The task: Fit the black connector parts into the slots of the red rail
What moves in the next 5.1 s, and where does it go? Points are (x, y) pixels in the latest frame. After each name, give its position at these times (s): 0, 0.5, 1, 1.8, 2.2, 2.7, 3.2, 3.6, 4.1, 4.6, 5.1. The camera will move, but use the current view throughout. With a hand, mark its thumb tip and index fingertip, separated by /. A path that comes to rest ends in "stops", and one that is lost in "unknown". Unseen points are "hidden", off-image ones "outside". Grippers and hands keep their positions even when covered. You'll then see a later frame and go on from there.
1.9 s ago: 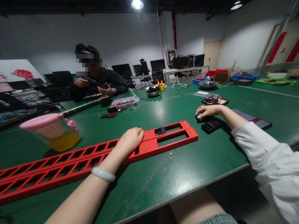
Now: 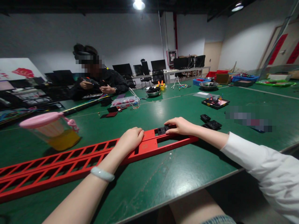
small black connector block: (204, 118) (204, 118) (204, 118) (204, 118) (204, 118) (204, 119) (202, 119) (202, 119) (201, 116) (189, 101) (169, 125)
right hand: (167, 134)/(164, 126) (167, 134)/(164, 127) (168, 131)/(163, 126) (167, 132)/(162, 125) (193, 120)/(189, 116) (208, 121)/(199, 116) (203, 120)/(198, 117) (202, 119)/(199, 118) (199, 115)/(200, 115) (186, 106)/(186, 97) (172, 127)/(166, 119)

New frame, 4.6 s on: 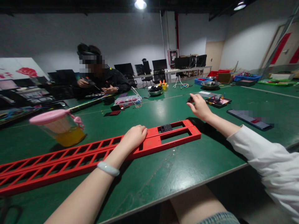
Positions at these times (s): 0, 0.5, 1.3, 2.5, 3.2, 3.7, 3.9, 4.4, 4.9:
small black connector block: (192, 99) (173, 122) (173, 126) stops
right hand: (188, 104)/(188, 95) (174, 124)/(169, 117) (174, 129)/(168, 123) (175, 128)/(169, 124) (176, 129)/(169, 124) (175, 129)/(170, 123) (176, 129)/(169, 124) (176, 130)/(170, 123) (180, 120)/(177, 119)

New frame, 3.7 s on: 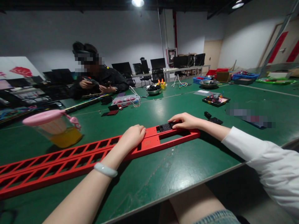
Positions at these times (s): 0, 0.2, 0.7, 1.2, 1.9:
right hand: (174, 128)/(168, 123) (174, 128)/(168, 123) (175, 129)/(168, 122) (179, 120)/(176, 118) (206, 116)/(205, 114)

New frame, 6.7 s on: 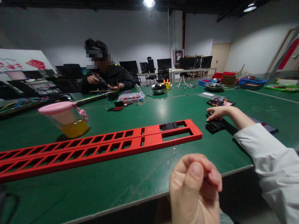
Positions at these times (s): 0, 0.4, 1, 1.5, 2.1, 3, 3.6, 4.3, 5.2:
small black connector block: (209, 116) (209, 116) (209, 116) (209, 116) (208, 116) (182, 116) (180, 123) (178, 123) (177, 123)
left hand: (197, 164)/(202, 165) (207, 170)/(209, 180) (215, 182)/(217, 190) (211, 177)/(214, 188) (199, 165)/(203, 164) (145, 120)/(144, 123) (144, 120)/(143, 123) (147, 121)/(143, 125) (145, 118)/(143, 125)
right hand: (207, 121)/(208, 117) (207, 121)/(209, 117) (207, 121)/(209, 117) (208, 121)/(208, 117) (208, 122)/(207, 117) (182, 122)/(180, 114) (179, 127)/(178, 120) (178, 129)/(174, 122) (176, 128)/(175, 124)

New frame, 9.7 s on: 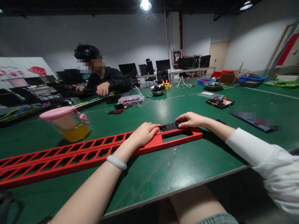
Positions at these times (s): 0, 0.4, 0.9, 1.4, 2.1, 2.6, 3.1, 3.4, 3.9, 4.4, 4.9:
left hand: (159, 128)/(162, 126) (158, 128)/(161, 126) (158, 129)/(161, 126) (158, 129)/(161, 126) (158, 129)/(161, 126) (158, 129)/(161, 126) (158, 129)/(161, 126) (158, 129)/(162, 124) (162, 133)/(175, 129) stops

